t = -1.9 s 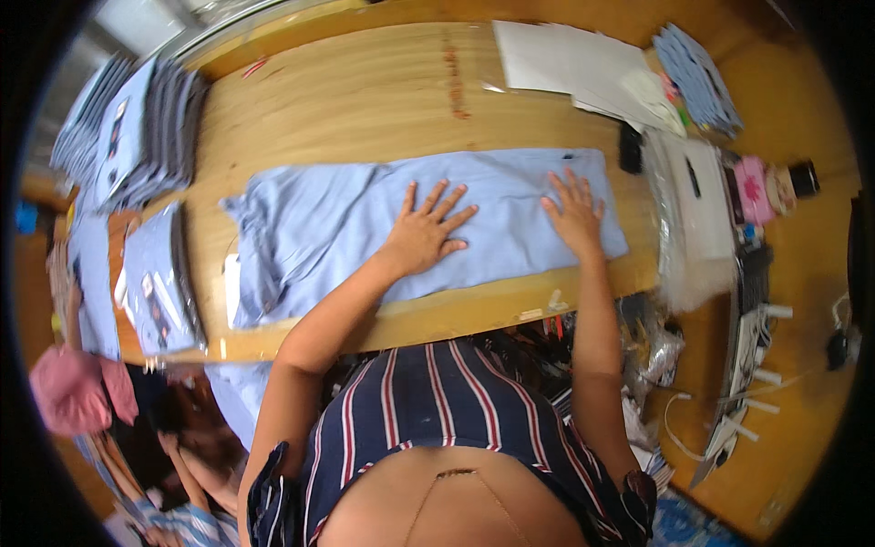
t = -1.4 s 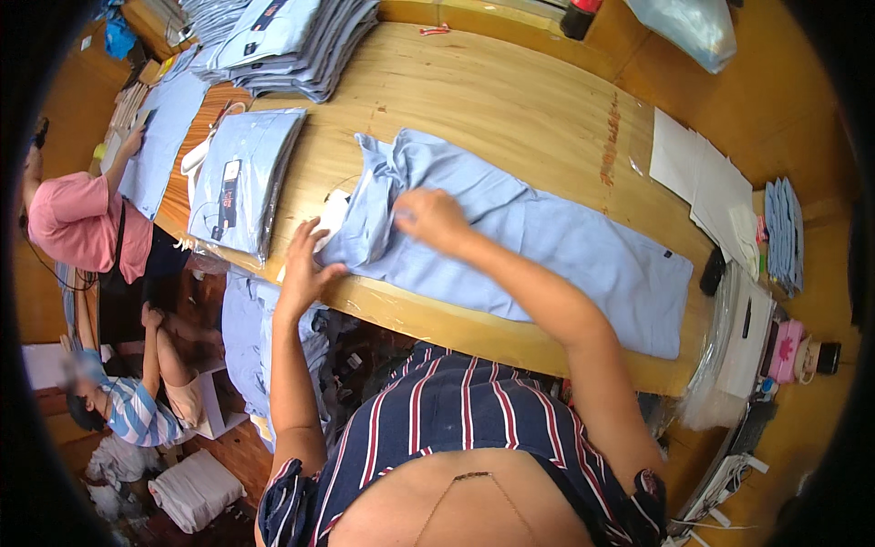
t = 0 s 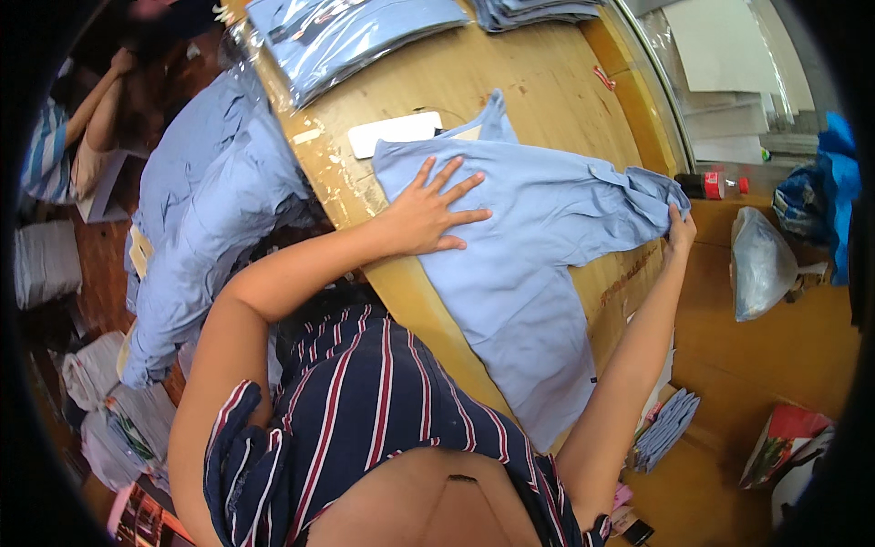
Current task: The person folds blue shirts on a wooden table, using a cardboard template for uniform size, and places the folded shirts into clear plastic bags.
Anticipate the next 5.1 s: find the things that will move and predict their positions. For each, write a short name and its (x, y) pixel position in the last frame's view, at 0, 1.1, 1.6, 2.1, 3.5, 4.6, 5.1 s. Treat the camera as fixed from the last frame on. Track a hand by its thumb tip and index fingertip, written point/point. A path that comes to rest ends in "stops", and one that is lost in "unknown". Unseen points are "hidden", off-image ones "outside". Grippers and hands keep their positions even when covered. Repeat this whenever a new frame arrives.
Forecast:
light blue shirt with hang tag: (513, 246) (518, 253) (519, 254) (522, 290) (516, 295) (506, 277) (503, 274)
left hand: (463, 244)/(491, 213) (428, 163)/(447, 143) (430, 162)/(448, 141) (411, 163)/(438, 122) (590, 313)/(569, 320) (560, 360)/(577, 349) (490, 409)/(533, 388)
right hand: (669, 203)/(672, 199) (723, 205)/(720, 202) (718, 214)/(715, 210) (624, 399)/(625, 395) (550, 380)/(562, 372) (540, 386)/(549, 376) (567, 326)/(582, 308)

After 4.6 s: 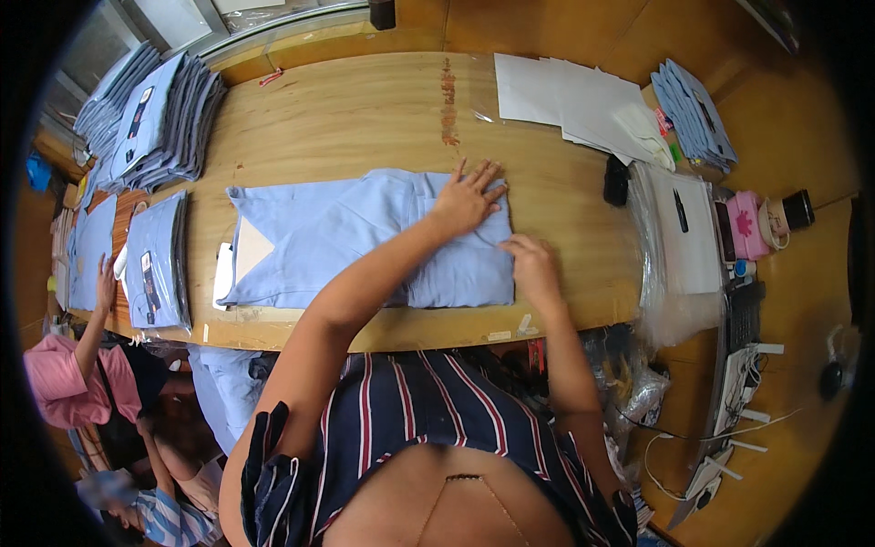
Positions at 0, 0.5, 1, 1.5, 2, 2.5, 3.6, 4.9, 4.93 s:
light blue shirt with hang tag: (372, 239) (365, 242) (368, 242) (358, 237) (397, 267) (406, 266) (410, 266) (398, 270) (397, 269)
left hand: (501, 216)/(504, 190) (508, 316)/(510, 262) (501, 322)/(506, 254) (498, 273)/(509, 241) (344, 290)/(334, 259) (328, 244)/(320, 229) (334, 195)/(336, 200) (347, 299)/(340, 281) (358, 291)/(352, 267)
right hand: (515, 252)/(508, 238) (468, 193)/(457, 170) (484, 235)/(459, 232) (526, 234)/(491, 217) (405, 171)/(410, 162) (434, 175)/(428, 186) (466, 191)/(460, 188) (479, 297)/(482, 283) (475, 288)/(479, 271)

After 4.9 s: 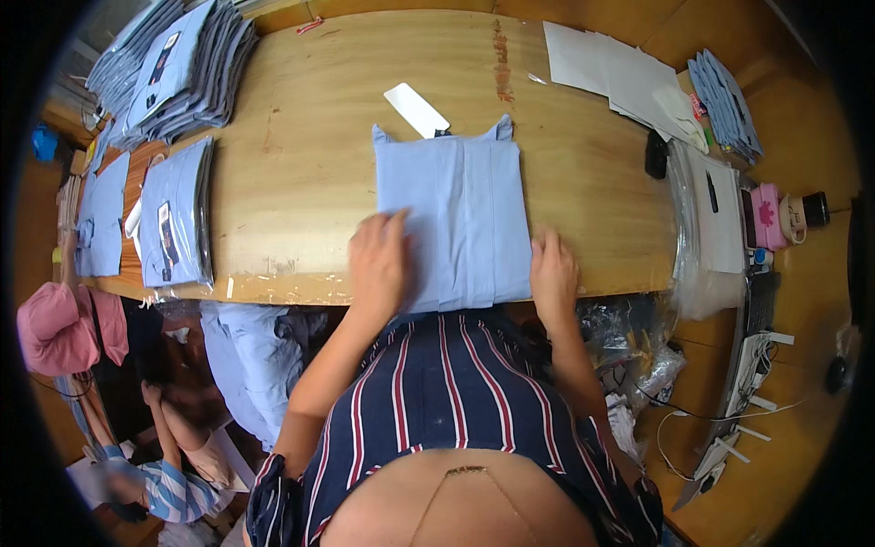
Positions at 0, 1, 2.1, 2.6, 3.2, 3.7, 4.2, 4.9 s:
light blue shirt with hang tag: (453, 219) (455, 203) (449, 183) (449, 193) (478, 192) (670, 212) (747, 90) (742, 118)
left hand: (411, 240)/(406, 215) (403, 125)/(381, 117) (438, 292)/(452, 280) (397, 273)/(390, 258) (458, 257)/(453, 251) (659, 417)/(642, 409) unknown
right hand: (529, 243)/(533, 226) (495, 131)/(513, 105) (497, 195)/(522, 168) (473, 171)/(493, 129) (501, 231)/(487, 221) (695, 232)/(679, 217) (754, 117)/(749, 118) (723, 264)/(746, 262)

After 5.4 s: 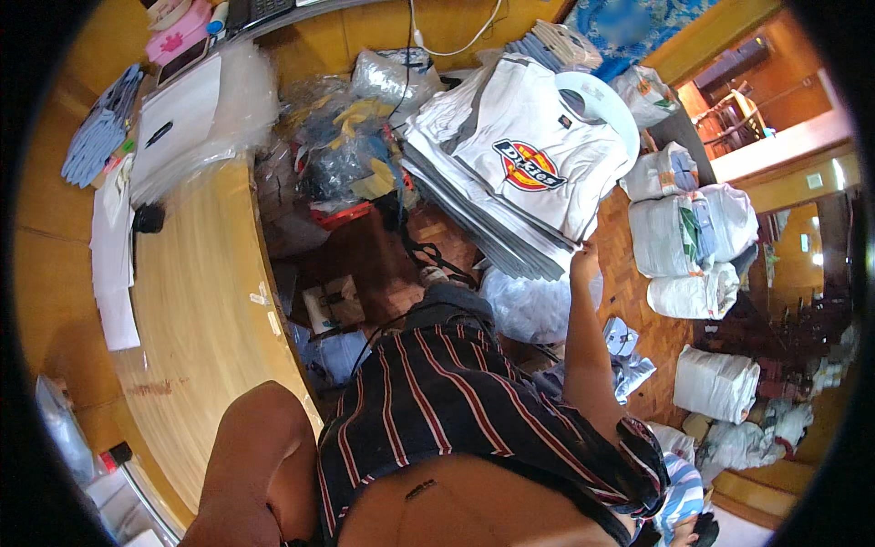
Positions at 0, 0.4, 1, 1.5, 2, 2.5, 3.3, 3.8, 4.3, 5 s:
clear plastic bag with white paper sheet: (194, 116) (194, 116) (194, 116) (194, 116) (187, 125) (161, 312) (198, 373) stops
black thread snips: (159, 134) (159, 134) (159, 134) (163, 138) (132, 141) stops
right hand: (580, 248)/(582, 240) (420, 238)/(411, 236) (217, 158)/(214, 158) (167, 121)/(171, 115) (198, 158)/(200, 145) (201, 342)/(199, 331) (244, 307)/(230, 305) (241, 303)/(238, 300) (244, 318)/(223, 316) (241, 330)/(238, 326)

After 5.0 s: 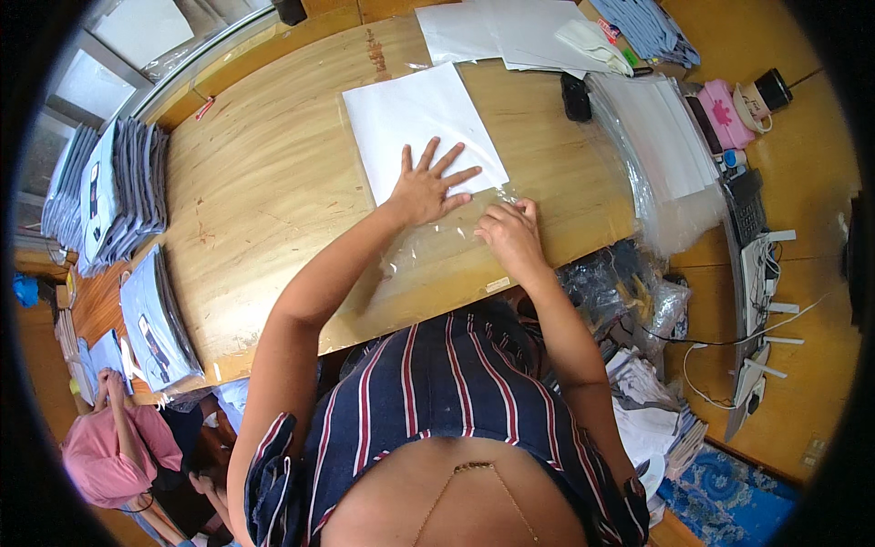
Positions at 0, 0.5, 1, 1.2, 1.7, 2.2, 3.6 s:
clear plastic bag with white paper sheet: (427, 157) (428, 159) (423, 152) (426, 153) (429, 164) (435, 167) (488, 211)
right hand: (483, 234)/(486, 229) (477, 253)/(494, 189) (439, 240)/(437, 229) (454, 283)/(450, 280) (507, 268)/(493, 253) (522, 243)/(532, 238) (548, 242)/(554, 205)

